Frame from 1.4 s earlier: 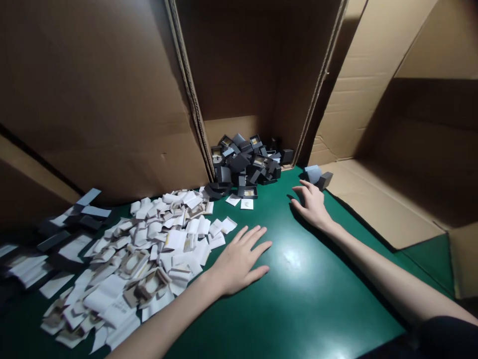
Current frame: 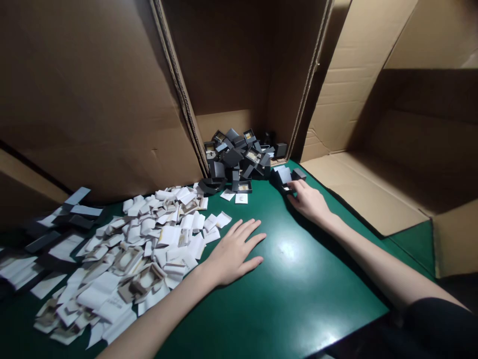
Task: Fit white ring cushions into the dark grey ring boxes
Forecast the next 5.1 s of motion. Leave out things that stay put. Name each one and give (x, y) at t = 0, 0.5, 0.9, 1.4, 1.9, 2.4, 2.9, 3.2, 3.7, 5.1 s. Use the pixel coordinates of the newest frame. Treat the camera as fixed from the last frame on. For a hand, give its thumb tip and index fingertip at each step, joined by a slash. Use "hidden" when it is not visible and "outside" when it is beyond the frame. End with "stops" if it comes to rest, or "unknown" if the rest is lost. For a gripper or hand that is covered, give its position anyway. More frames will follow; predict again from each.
dark grey ring box: (284, 177) (298, 177) (311, 177) (265, 203) (266, 198) (263, 201) (262, 203) (262, 204) (263, 203) (253, 211)
dark grey ring box: (297, 176) (287, 171) stops
white ring cushion: (223, 219) (223, 219) (223, 219) (223, 219) (234, 224) (246, 229) (247, 226) (246, 233) (248, 234) (253, 233)
right hand: (290, 196)/(286, 188) (307, 173)/(307, 175) (314, 170)/(321, 176) (275, 222)/(267, 215) (275, 214)/(270, 213) (275, 216)/(268, 216) (275, 218)/(267, 217) (275, 220)/(267, 219) (275, 219)/(267, 219) (278, 244)/(262, 249)

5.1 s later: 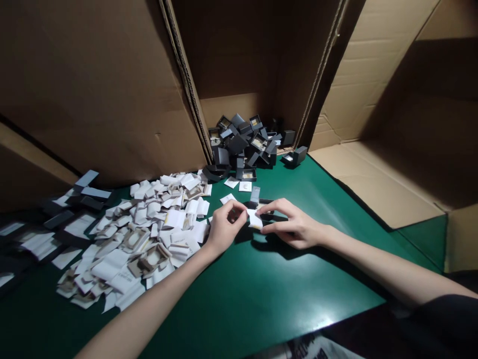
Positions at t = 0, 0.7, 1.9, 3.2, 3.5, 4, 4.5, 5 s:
white ring cushion: (255, 219) (274, 190) (263, 202) (257, 212) (258, 212) (260, 211) (261, 217) (261, 216)
left hand: (246, 212)/(247, 214) (251, 214)/(251, 211) (260, 231)/(262, 224) (260, 230)/(259, 227) (258, 228)/(259, 227) stops
right hand: (279, 231)/(263, 235) (285, 202)/(276, 197) (274, 208)/(267, 207) (274, 215)/(260, 218) (274, 214)/(261, 215) (277, 215)/(258, 214) (276, 217)/(263, 220) (272, 216)/(263, 216)

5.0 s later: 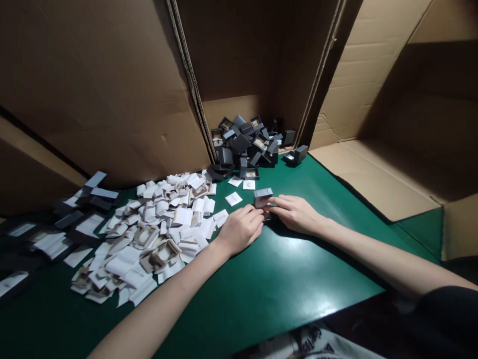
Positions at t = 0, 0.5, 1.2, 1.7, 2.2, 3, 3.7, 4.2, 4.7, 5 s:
white ring cushion: (266, 211) (265, 210) hidden hidden hidden (266, 200) (265, 201) (260, 195) hidden hidden
white lid insert with logo: (233, 198) (233, 198) (233, 198) (233, 198) (233, 198) (237, 202) (240, 206) (259, 211) (263, 211) (264, 216)
left hand: (261, 223)/(264, 220) (259, 222)/(262, 220) (256, 221)/(259, 218) (257, 220)/(259, 212) (258, 220)/(260, 206) (243, 212)/(242, 189) (241, 206)/(247, 193) (259, 213)/(256, 200) (251, 217)/(262, 204) (252, 220)/(264, 200)
right hand: (276, 211)/(267, 212) (277, 213)/(265, 210) (276, 214)/(265, 210) (276, 213)/(264, 208) (277, 213)/(264, 207) (282, 207)/(270, 203) (278, 210)/(267, 209) (276, 220)/(264, 220) (279, 214)/(269, 216) (280, 218)/(271, 221)

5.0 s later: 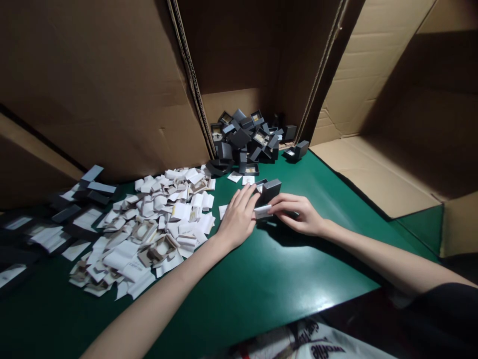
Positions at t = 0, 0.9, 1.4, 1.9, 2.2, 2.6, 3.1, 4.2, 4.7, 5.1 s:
dark grey ring box: (269, 191) (267, 190) (271, 192) (266, 209) (266, 217) (271, 218) (273, 220) (269, 226) stops
white ring cushion: hidden (270, 197) (268, 205) (266, 214) (264, 219) (270, 220) (272, 221) (269, 229) stops
white lid insert with logo: (263, 211) (282, 192) (271, 195) (266, 215) (265, 206) (266, 206) (267, 208) (263, 210) stops
left hand: (251, 215)/(263, 196) (259, 218)/(274, 208) (254, 211)/(261, 195) (256, 208)/(262, 189) (255, 208)/(262, 191) (262, 210)/(265, 195) (263, 212)/(265, 197) (263, 213)/(265, 206) (261, 212)/(263, 207) (261, 219)/(265, 206)
right hand: (279, 213)/(269, 217) (295, 193)/(289, 196) (285, 199)/(277, 202) (281, 215)/(276, 222) (277, 212)/(276, 213) (276, 213)/(276, 214) (275, 207)/(273, 204) (265, 213)/(264, 209) (263, 216)/(261, 211) (263, 218)/(261, 213)

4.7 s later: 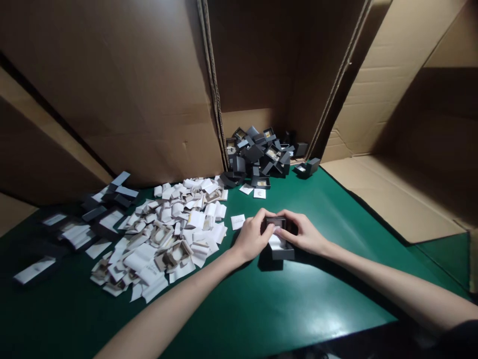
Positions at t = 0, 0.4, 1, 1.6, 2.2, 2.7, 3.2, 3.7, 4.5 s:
dark grey ring box: (279, 240) (280, 241) (282, 254) (285, 276) (260, 235) (251, 211) (259, 211) (259, 211) (263, 210)
white ring cushion: (279, 243) (280, 244) (274, 263) (273, 282) (255, 241) (253, 217) hidden hidden hidden
white lid insert with logo: (275, 223) (275, 225) (282, 244) (283, 268) (259, 227) (249, 208) hidden hidden hidden
white ring cushion: hidden hidden hidden (219, 214) (254, 194) (272, 198) (263, 215) (259, 218) (255, 216)
left hand: (274, 225)/(276, 220) (273, 232)/(277, 219) (273, 244)/(288, 232) (276, 261)/(292, 255) (252, 225)/(263, 214) (245, 207)/(247, 195) (244, 210)/(256, 193) (245, 210)/(257, 193) (258, 219)/(259, 214)
right hand: (275, 229)/(273, 224) (275, 231)/(273, 225) (256, 194)/(258, 196) (222, 222)/(214, 216) (253, 200)/(255, 191) (272, 208)/(273, 194) (266, 223)/(259, 215) (261, 228)/(253, 217) (264, 219)/(262, 218)

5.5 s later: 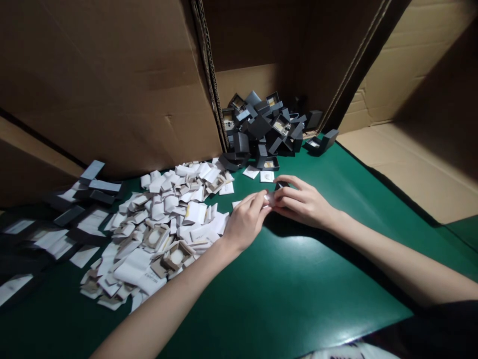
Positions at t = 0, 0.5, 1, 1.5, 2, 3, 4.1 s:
dark grey ring box: (277, 192) (271, 188) (270, 189) (270, 190) (267, 190) (270, 194) (271, 193)
left hand: (269, 208)/(272, 198) (270, 209)/(277, 201) (270, 209)/(272, 203) (269, 207)/(265, 209) (276, 215)/(273, 207) (268, 207)/(265, 201) (268, 206)/(266, 199)
right hand: (275, 207)/(278, 209) (279, 196)/(280, 195) (279, 202)/(278, 198) (278, 203)/(277, 199) (277, 197)/(274, 194) (274, 201)/(278, 200) (274, 202)/(276, 199)

